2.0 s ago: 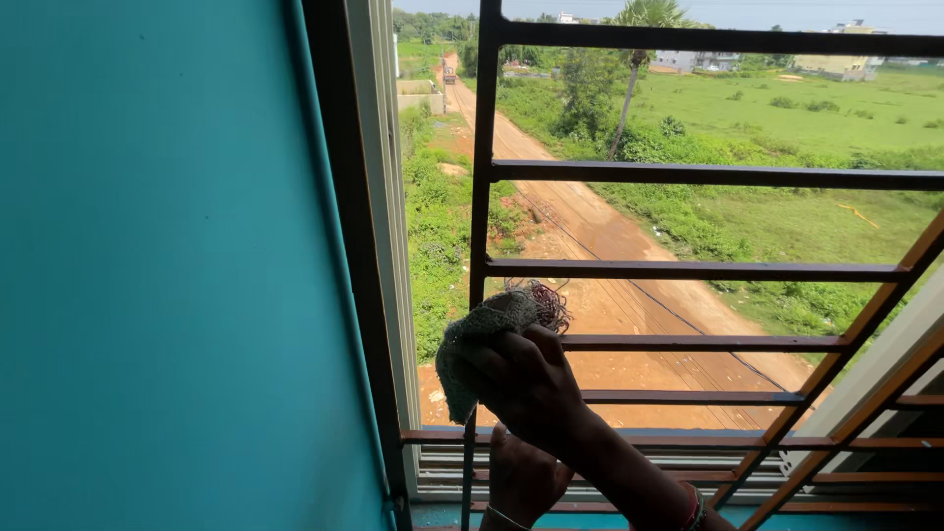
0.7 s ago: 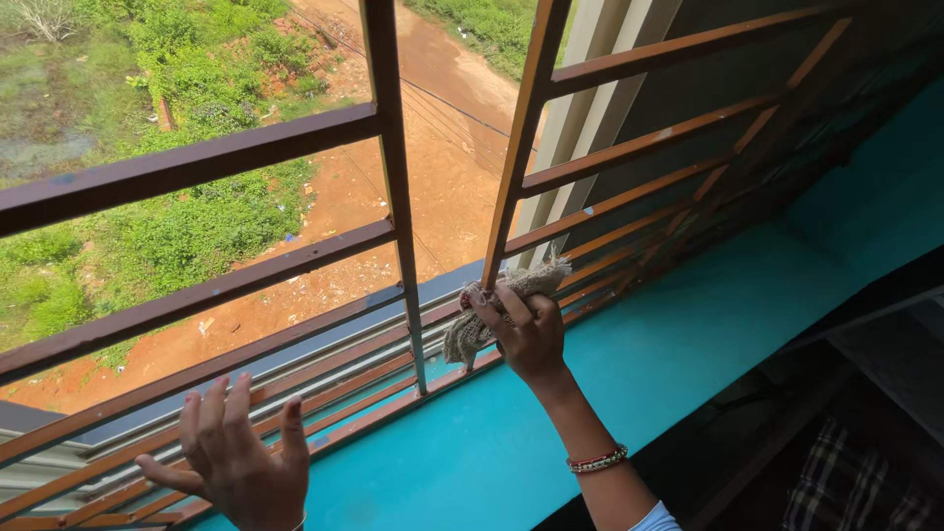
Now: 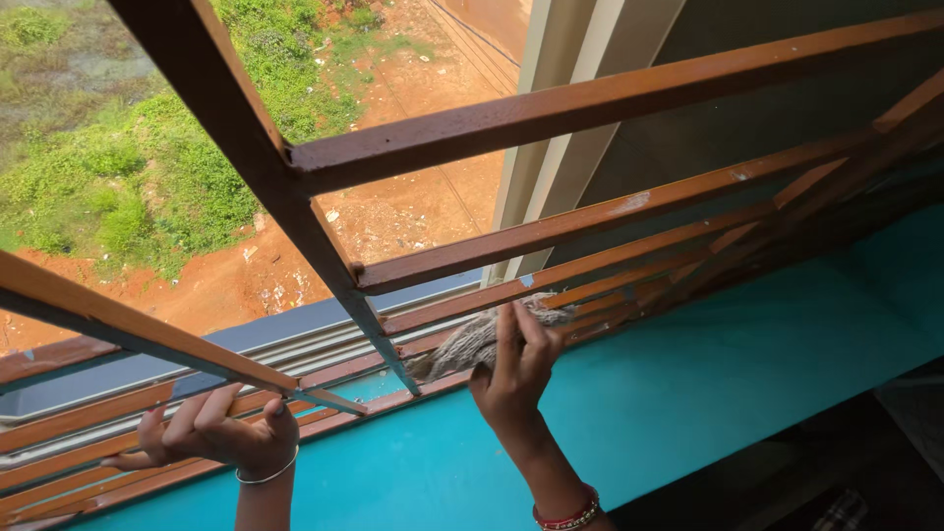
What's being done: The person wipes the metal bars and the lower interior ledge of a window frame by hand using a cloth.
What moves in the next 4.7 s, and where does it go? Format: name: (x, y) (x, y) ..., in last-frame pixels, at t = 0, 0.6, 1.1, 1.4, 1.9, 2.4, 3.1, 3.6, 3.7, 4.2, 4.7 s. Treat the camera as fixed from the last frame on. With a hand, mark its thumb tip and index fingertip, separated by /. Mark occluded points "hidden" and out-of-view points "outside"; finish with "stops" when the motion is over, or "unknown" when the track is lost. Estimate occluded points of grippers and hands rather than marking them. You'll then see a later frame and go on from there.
grey woven cloth: (491, 336) (639, 280) (451, 359) (560, 315) (432, 370) (610, 304) (425, 343) (617, 283) (621, 286) (430, 365) (586, 312)
left hand: (273, 402)/(235, 391) (266, 397)/(228, 385) (264, 392)/(224, 376) (304, 403)/(239, 395) (318, 397)/(278, 402) (324, 393)/(284, 390) (318, 393)/(283, 374) (339, 393)/(292, 378) (341, 392)/(293, 382) (366, 390)/(269, 401) (432, 418)/(392, 384)
right hand: (497, 352)/(508, 304) (652, 311)/(685, 257) (427, 383)/(413, 351) (559, 333)/(550, 295) (430, 391)/(425, 350) (621, 314)/(617, 287) (406, 372)/(400, 332) (625, 297)/(641, 258) (616, 315)/(644, 280) (429, 396)/(410, 365) (567, 333)/(577, 302)

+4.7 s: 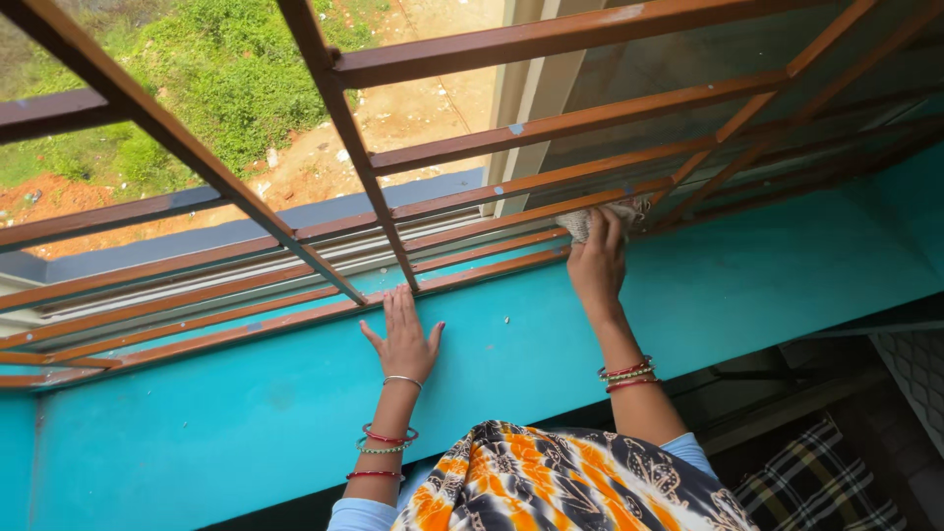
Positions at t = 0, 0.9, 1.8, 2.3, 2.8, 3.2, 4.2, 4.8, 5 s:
grey woven cloth: (602, 220) (464, 270) (550, 241) (502, 264) (405, 277) (408, 280) (422, 281) (410, 289) (386, 299)
left hand: (443, 321)/(406, 285) (445, 328)/(409, 289) (441, 321)/(409, 284) (444, 322)/(413, 284) (349, 338)/(305, 311) (346, 340)/(302, 312) (346, 341)/(306, 314) (352, 346)/(305, 315) (347, 349)/(294, 318)
right hand: (580, 241)/(593, 209) (461, 297)/(459, 268) (552, 254)/(550, 237) (486, 283)/(482, 257) (416, 303)/(397, 278) (406, 302)/(398, 274) (419, 302)/(409, 271) (414, 305)/(400, 279) (393, 307)/(386, 287)

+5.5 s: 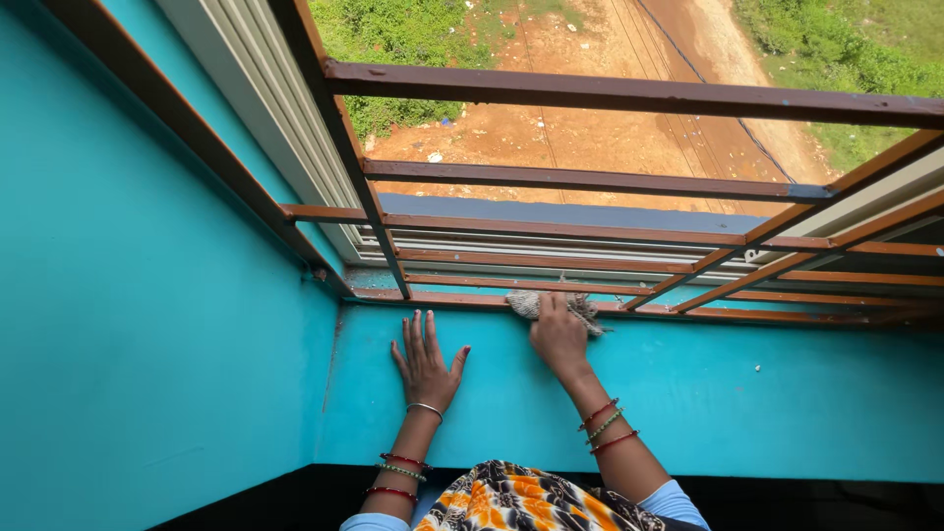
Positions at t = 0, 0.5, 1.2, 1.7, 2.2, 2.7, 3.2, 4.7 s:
grey woven cloth: (552, 307) (550, 304) (441, 301) (585, 305) (456, 302) (553, 311) (631, 329) (816, 402)
left hand: (468, 348)/(429, 313) (469, 351)/(429, 312) (464, 352)/(421, 313) (468, 354)/(422, 315) (462, 355)/(420, 317) (471, 356)/(429, 318) (525, 359)/(492, 319) (717, 360)/(709, 302)
right hand: (541, 319)/(542, 297) (559, 322)/(557, 297) (449, 320)/(441, 295) (575, 319)/(581, 301) (468, 325)/(458, 297) (550, 332)/(549, 304) (637, 351)/(631, 325) (837, 425)/(835, 400)

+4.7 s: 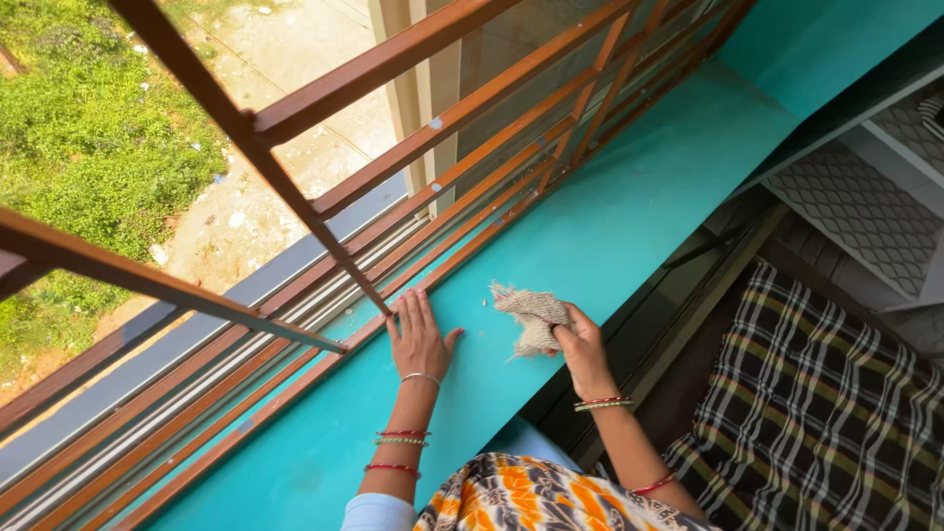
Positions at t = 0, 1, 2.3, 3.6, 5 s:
grey woven cloth: (533, 317) (562, 162) (643, 59) (568, 163) (627, 64)
left hand: (461, 325)/(418, 284) (471, 304)/(436, 287) (558, 180)/(526, 145) (550, 151)/(536, 136) (547, 151)/(537, 134)
right hand: (554, 326)/(543, 304) (586, 182)/(576, 155) (652, 73)/(674, 16) (558, 159)/(551, 173) (613, 93)/(615, 49)

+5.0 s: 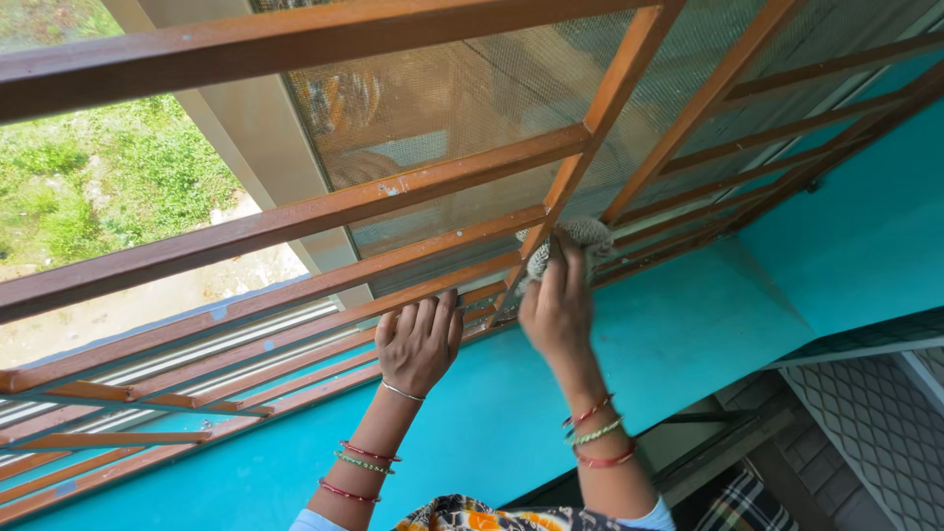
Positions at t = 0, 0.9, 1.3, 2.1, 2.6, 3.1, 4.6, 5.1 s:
grey woven cloth: (565, 246) (539, 309) (537, 312) (563, 297) (550, 305) (517, 344) (300, 374) (315, 366)
sliding glass window pane: hidden hidden hidden hidden hidden hidden (419, 95) (515, 86)
left hand: (457, 306)/(448, 287) (457, 300)/(450, 285) (458, 301)/(452, 283) (460, 297)/(453, 281) (459, 300)/(455, 285) (464, 348)/(460, 308) (309, 287)/(315, 252) (344, 278)/(342, 266)
right hand: (548, 268)/(553, 229) (524, 329)/(518, 303) (528, 327)/(523, 302) (545, 308)/(580, 274) (539, 316)/(549, 290) (526, 345)/(523, 322) (303, 375)/(295, 357) (316, 369)/(311, 353)

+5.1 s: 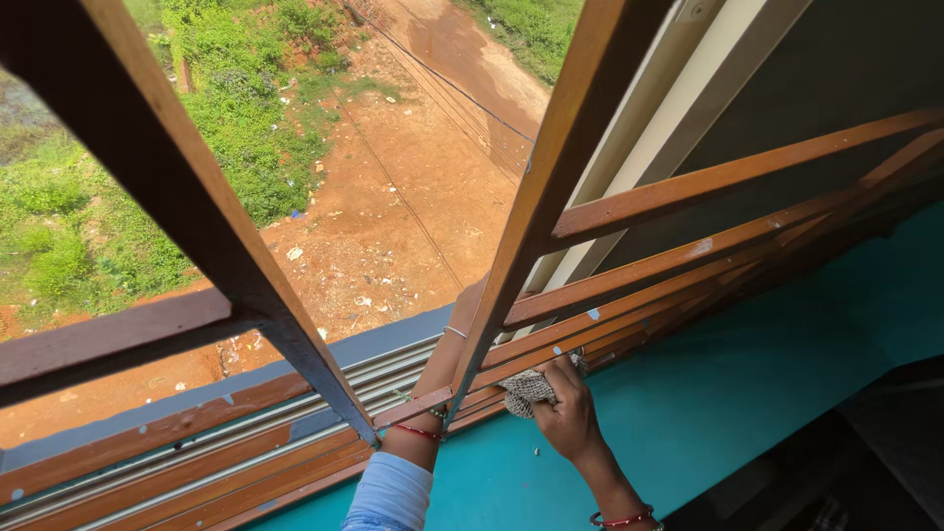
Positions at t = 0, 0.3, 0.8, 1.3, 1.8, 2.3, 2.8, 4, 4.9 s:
grey woven cloth: (537, 388) (536, 387) (538, 389) (547, 388) (563, 385) (572, 382) (576, 387) (573, 370) (550, 358)
sliding glass window pane: (723, 148) (716, 161) (608, 186) (551, 220) (551, 220) (571, 199) (554, 186) (219, 271) (233, 273)
left hand: (494, 310)/(487, 299) (508, 297)/(494, 284) (440, 323)/(431, 312) (410, 483)/(413, 454) (392, 416)/(378, 375) (439, 326)/(425, 305) (429, 336)/(412, 326) (50, 445)/outside (45, 420)/outside
right hand: (536, 391)/(534, 376) (540, 392)/(538, 373) (545, 396)/(536, 372) (547, 391)/(541, 362) (547, 388)/(548, 350) (555, 384)/(559, 349) (558, 389)/(565, 347) (558, 370)/(568, 351) (534, 366)/(538, 351)

